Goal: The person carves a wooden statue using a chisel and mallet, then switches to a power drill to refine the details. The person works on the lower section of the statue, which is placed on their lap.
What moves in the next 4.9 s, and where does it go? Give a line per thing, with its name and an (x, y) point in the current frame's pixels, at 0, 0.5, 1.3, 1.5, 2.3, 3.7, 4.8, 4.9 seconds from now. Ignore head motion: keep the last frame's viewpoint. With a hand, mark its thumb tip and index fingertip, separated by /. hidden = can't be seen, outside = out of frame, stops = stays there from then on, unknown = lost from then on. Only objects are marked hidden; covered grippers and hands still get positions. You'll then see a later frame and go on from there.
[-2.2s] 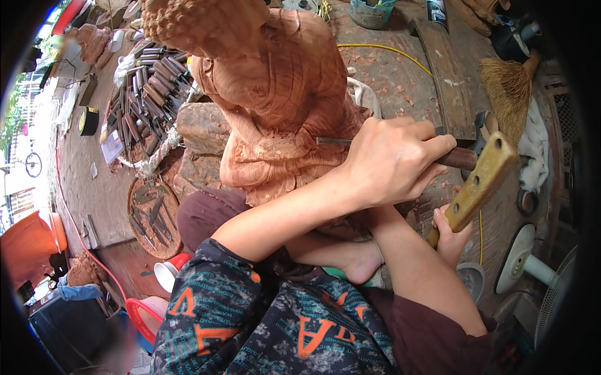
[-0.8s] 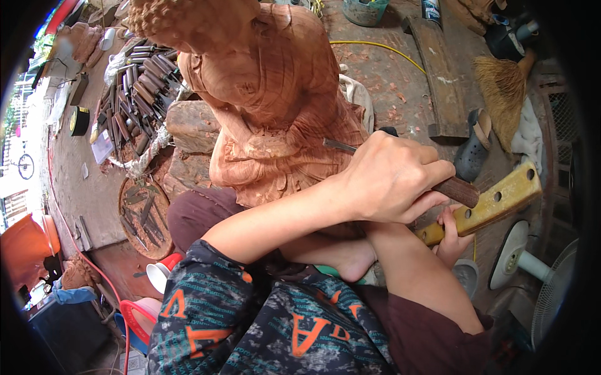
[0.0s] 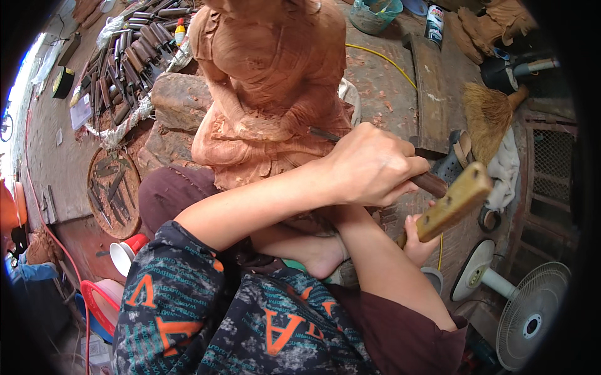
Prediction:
yellow flat mallet with holes: (449, 204) (443, 201) (446, 207) (442, 204) (460, 215) (457, 226) (442, 214) (444, 216)
narrow chisel with brown handle: (418, 177) (415, 171) (416, 178) (414, 176) (427, 204) (419, 196) (413, 199) (414, 196)
left hand: (405, 188)/(417, 166) (400, 179)/(413, 159) (406, 191)/(411, 167) (408, 187)/(405, 168) (418, 222)/(425, 190) (414, 213)/(420, 184) (407, 211)/(416, 184) (406, 211)/(415, 182)
right hand: (408, 216)/(429, 203) (398, 221)/(417, 206) (402, 220)/(423, 205) (403, 221)/(422, 206) (414, 220)/(431, 208) (418, 224)/(423, 224) (398, 228)/(412, 217) (401, 228)/(415, 217)

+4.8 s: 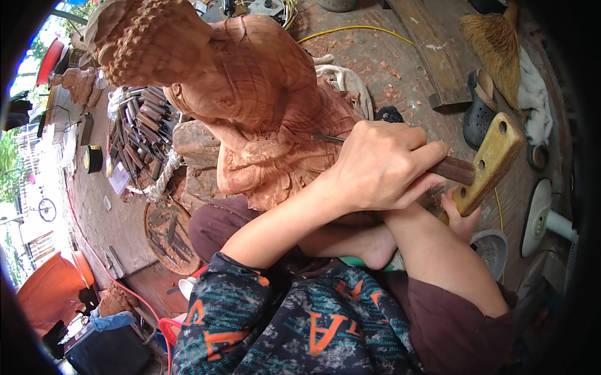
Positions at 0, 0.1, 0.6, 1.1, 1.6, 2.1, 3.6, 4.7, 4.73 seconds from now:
yellow flat mallet with holes: (485, 169) (487, 170) (472, 167) (483, 144) (493, 154) (483, 158) (490, 157) (496, 137) (495, 139)
narrow chisel with brown handle: (439, 166) (438, 163) (430, 143) (429, 110) (442, 167) (440, 138) (440, 141) (446, 149) (441, 144)
left hand: (436, 181)/(436, 150) (435, 181)/(435, 148) (426, 158)/(427, 129) (426, 127)/(427, 92) (440, 184)/(451, 145) (436, 156)/(436, 122) (433, 158)/(433, 121) (435, 160)/(442, 124) (435, 158)/(441, 122)
right hand: (445, 197)/(456, 181) (447, 196)/(458, 180) (442, 195)/(457, 179) (454, 181)/(464, 159) (451, 183)/(469, 154) (449, 189)/(467, 162) (451, 186)/(465, 162) (460, 169)/(476, 135) (460, 170)/(476, 135)

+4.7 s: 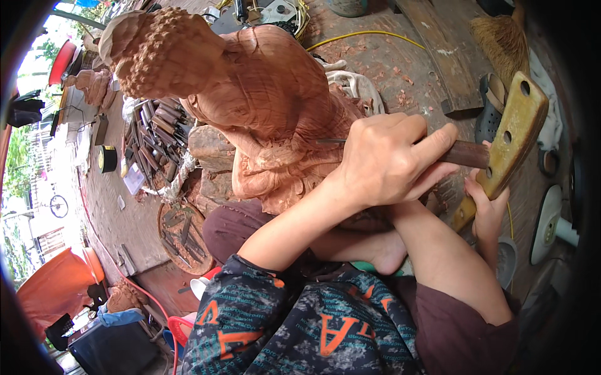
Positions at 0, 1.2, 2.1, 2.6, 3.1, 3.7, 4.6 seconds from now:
yellow flat mallet with holes: (505, 145) (504, 190) (497, 171) (500, 180) (503, 175) (513, 154) (502, 141)
narrow chisel with brown handle: (451, 152) (286, 173) hidden hidden hidden hidden hidden
wide chisel with reddish handle: hidden hidden hidden hidden (246, 172) (451, 138) (447, 114)
left hand: (444, 166)/(450, 131) (284, 191)/(276, 157) (179, 138)/(183, 134) (161, 165)/(156, 161) (252, 159)/(228, 100) (449, 156)/(445, 124) (450, 130)/(438, 107)
right hand: (470, 177)/(486, 142) (449, 165)/(429, 139) (379, 141)/(348, 144) (389, 146)/(355, 153) (415, 136)/(402, 131) (477, 168)/(487, 148) (465, 173)/(481, 139)

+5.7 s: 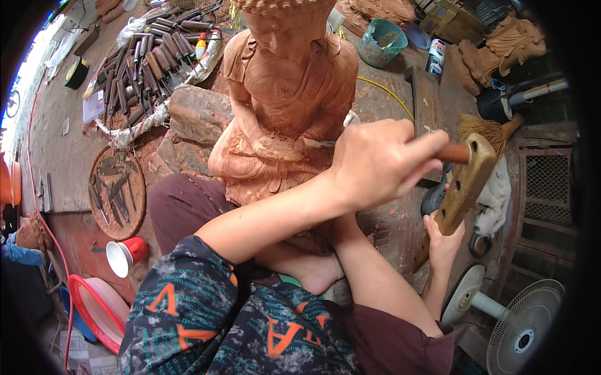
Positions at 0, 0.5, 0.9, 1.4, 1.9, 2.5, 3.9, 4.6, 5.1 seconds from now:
yellow flat mallet with holes: (463, 187) (480, 202) (478, 195) (480, 185) (490, 188) (485, 160) (494, 268) (436, 292) (445, 312)
wide chisel with reddish handle: (441, 151) (442, 155) (439, 148) (450, 142) (442, 125) (437, 101) (408, 246) (399, 243) (393, 261)
left hand: (434, 167)/(440, 139) (436, 167)/(440, 138) (436, 160)/(437, 132) (443, 156)/(443, 123) (444, 141)/(440, 111) (442, 125)/(437, 93) (399, 252)/(395, 220) (390, 254)/(385, 220) (388, 251)/(376, 224)
right hand: (430, 216)/(452, 189) (452, 206)/(470, 180) (445, 207)/(463, 183) (448, 201)/(469, 175) (461, 196)/(477, 169) (467, 194)/(476, 185) (456, 232)/(486, 214) (448, 246)/(468, 237) (452, 244)/(475, 237)

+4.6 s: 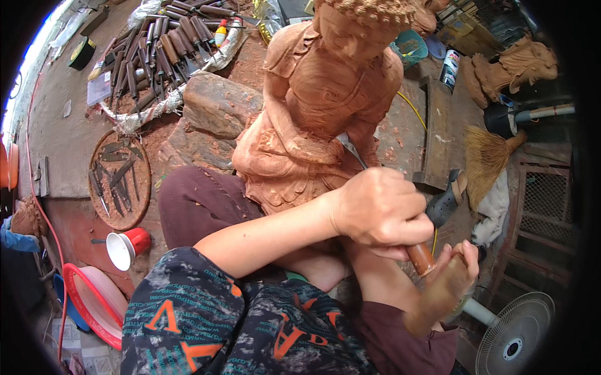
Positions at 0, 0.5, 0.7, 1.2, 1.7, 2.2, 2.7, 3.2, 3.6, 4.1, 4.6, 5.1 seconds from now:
yellow flat mallet with holes: (441, 295) (448, 314) (460, 310) (453, 259) (437, 264) (433, 253) (434, 245) (436, 244) (434, 240) (435, 237) (438, 238) (437, 242)
wide chisel with reddish handle: (416, 249) (412, 266) (414, 261) (390, 255) (344, 242) (329, 236) (133, 77) stops
left hand: (407, 259)/(406, 228) (407, 257)/(399, 231) (416, 243)/(405, 229) (397, 266)/(405, 232) (358, 253)/(360, 213) (328, 241)/(339, 205) (135, 84)/(135, 66) (175, 69)/(177, 69) (182, 75)/(178, 75) (181, 73)/(180, 73) (167, 65)/(165, 66) (122, 89)/(125, 80)
right hand: (453, 253)/(473, 247) (457, 252)/(480, 247) (450, 252)/(473, 245) (413, 245)/(429, 236) (413, 246)/(422, 232) (405, 230)/(410, 217) (367, 165)/(331, 150) (362, 174)/(329, 162) (359, 173)/(328, 162) (356, 174)/(326, 163) (354, 175)/(327, 165) (352, 182)/(327, 171)

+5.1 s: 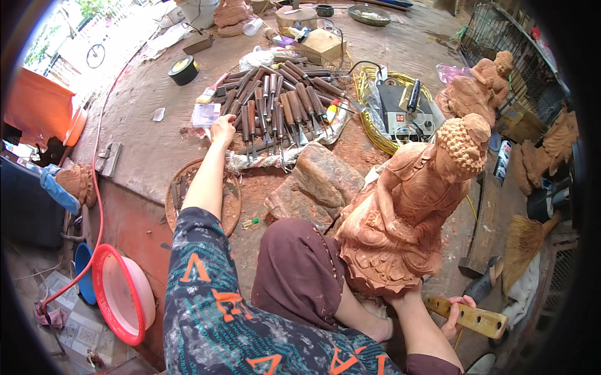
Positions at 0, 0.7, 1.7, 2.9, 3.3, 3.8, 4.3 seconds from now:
yellow flat mallet with holes: (470, 317) (470, 314) (470, 314) (469, 317) (468, 313) (469, 315) (485, 284)
chisel with long dark handle: hidden hidden (286, 108) (312, 163) (412, 250) (412, 253) (410, 274)
left hand: (229, 124)/(232, 117) (238, 135)/(235, 125) (296, 130)/(293, 128) (315, 162)/(325, 142) (424, 257)/(425, 236) (424, 261)/(425, 240) (427, 274)/(436, 264)
right hand: (412, 261)/(394, 248) (411, 258)/(393, 246) (414, 259)/(394, 247) (430, 247)/(401, 234) (428, 245)/(402, 233) (426, 244)/(406, 234) (459, 289)/(471, 271)

